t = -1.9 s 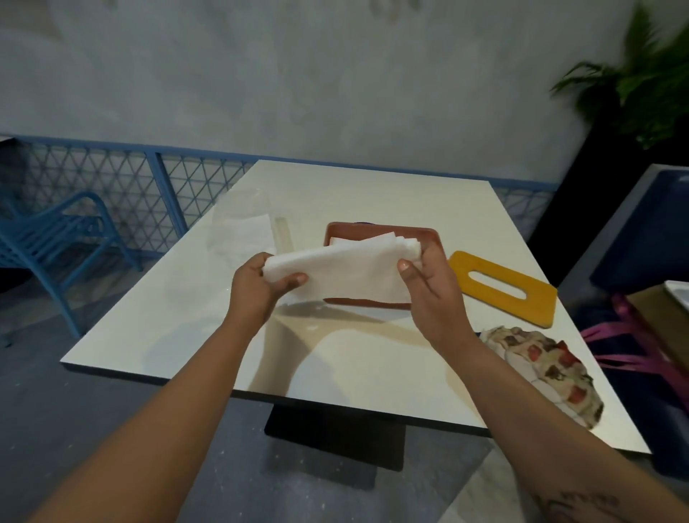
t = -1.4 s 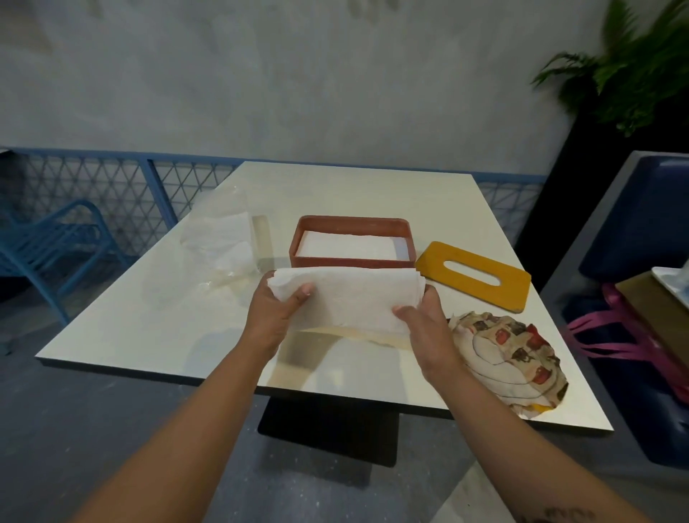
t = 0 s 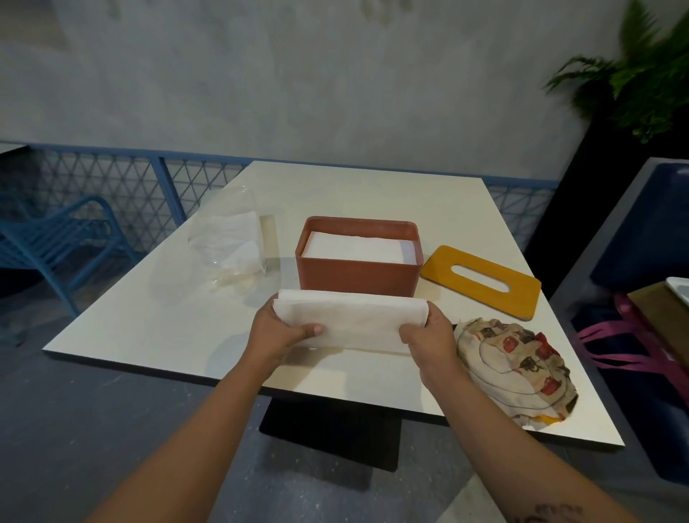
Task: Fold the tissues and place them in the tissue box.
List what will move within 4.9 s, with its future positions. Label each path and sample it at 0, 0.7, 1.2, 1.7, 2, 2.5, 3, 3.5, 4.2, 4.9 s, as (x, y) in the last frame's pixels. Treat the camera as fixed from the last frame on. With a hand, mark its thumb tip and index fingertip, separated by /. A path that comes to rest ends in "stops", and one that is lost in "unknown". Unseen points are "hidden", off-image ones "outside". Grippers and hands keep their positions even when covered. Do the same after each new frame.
stack of white tissues: (351, 319) (355, 319) (359, 317) (357, 311) (354, 317) (360, 314) (369, 229) (363, 229) (358, 240) (357, 249)
left hand: (323, 326)/(300, 295) (324, 319)/(296, 288) (288, 295)/(298, 288) (306, 303)/(292, 299) (320, 316)/(300, 289) (324, 320)/(306, 292) (322, 223)/(299, 205) (322, 224)/(315, 198) (327, 236)/(333, 212) (329, 252)/(337, 246)
right hand: (397, 331)/(402, 300) (400, 326)/(403, 298) (419, 309)/(410, 299) (415, 311)/(411, 314) (404, 325)/(408, 307) (399, 325)/(410, 299) (413, 239)/(432, 223) (402, 232)/(415, 214) (401, 237)/(399, 206) (382, 264)/(381, 250)

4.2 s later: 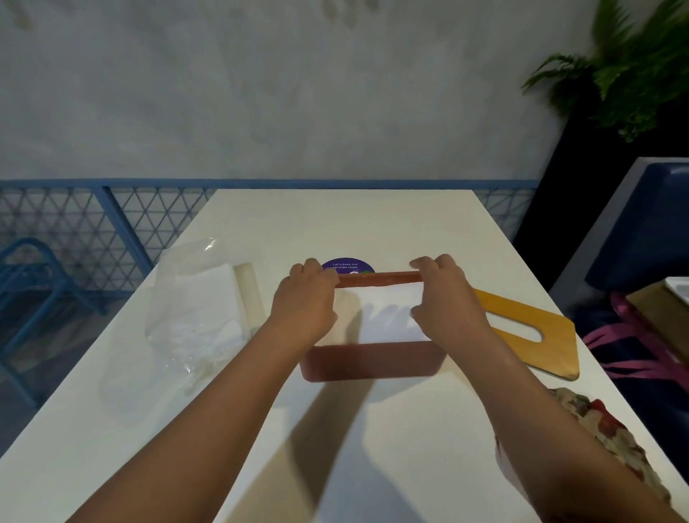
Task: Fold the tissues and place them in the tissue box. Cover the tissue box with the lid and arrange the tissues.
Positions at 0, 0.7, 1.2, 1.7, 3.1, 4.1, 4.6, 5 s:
yellow slotted tissue box lid: (521, 331) (521, 331) (521, 331) (521, 331) (521, 331) (512, 329) (519, 329) (541, 291)
left hand: (329, 305)/(331, 272) (332, 322)/(340, 310) (334, 323)/(340, 306) (247, 304)/(288, 292) (416, 254)/(427, 254) (491, 310)/(468, 285) (493, 308)/(467, 281) (519, 263)/(484, 234)
right hand: (424, 303)/(414, 261) (400, 333)/(393, 310) (399, 318)/(391, 299) (469, 299)/(445, 295) (537, 295)/(527, 292) (541, 323)/(557, 306) (551, 323)/(567, 321) (572, 285)/(596, 274)

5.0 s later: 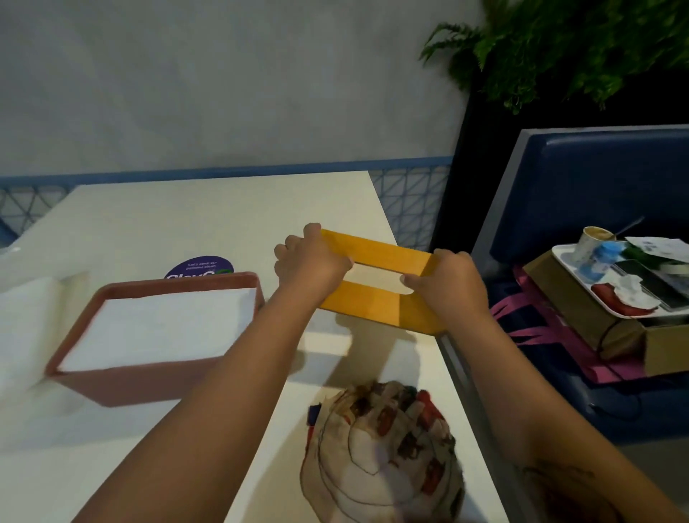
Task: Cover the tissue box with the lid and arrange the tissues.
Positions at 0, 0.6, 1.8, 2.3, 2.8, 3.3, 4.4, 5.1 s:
yellow slotted tissue box lid: (375, 280) (222, 283) (185, 308) (188, 311) (186, 316) (182, 318) (185, 316) (191, 313)
left hand: (347, 253)/(316, 224) (116, 247)/(111, 234) (90, 296)/(114, 281) (102, 296)/(120, 282) (134, 301)/(122, 282) stops
right hand: (404, 272)/(434, 257) (246, 260)/(282, 233) (203, 278)/(234, 258) (214, 282)/(239, 263) (221, 288)/(242, 272) (214, 296)/(239, 290) (195, 289)/(220, 275) (173, 303)/(182, 304)

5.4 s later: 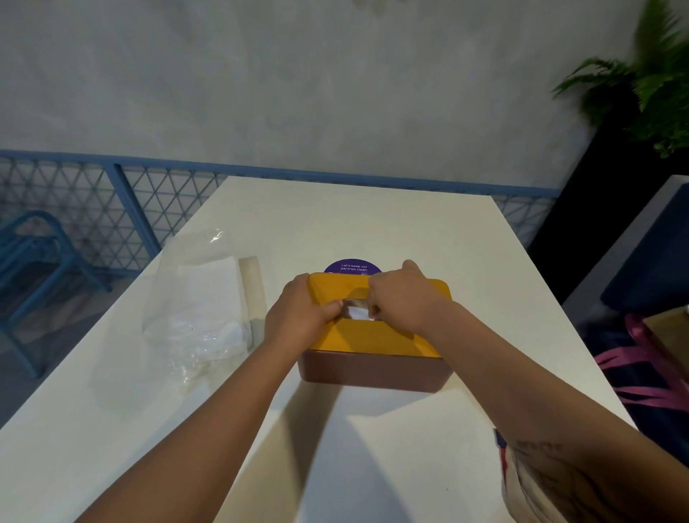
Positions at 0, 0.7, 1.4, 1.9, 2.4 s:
stack of white tissues: (358, 312) (359, 311) (357, 309) (370, 311) (379, 311)
left hand: (341, 295)/(317, 274) (341, 296)/(324, 276) (340, 295)/(317, 273) (330, 284)/(313, 271) (331, 284)/(310, 271)
right hand: (370, 301)/(368, 308) (390, 325)/(377, 316) (365, 312)/(365, 314) (372, 294)/(375, 301) (377, 288)/(375, 293)

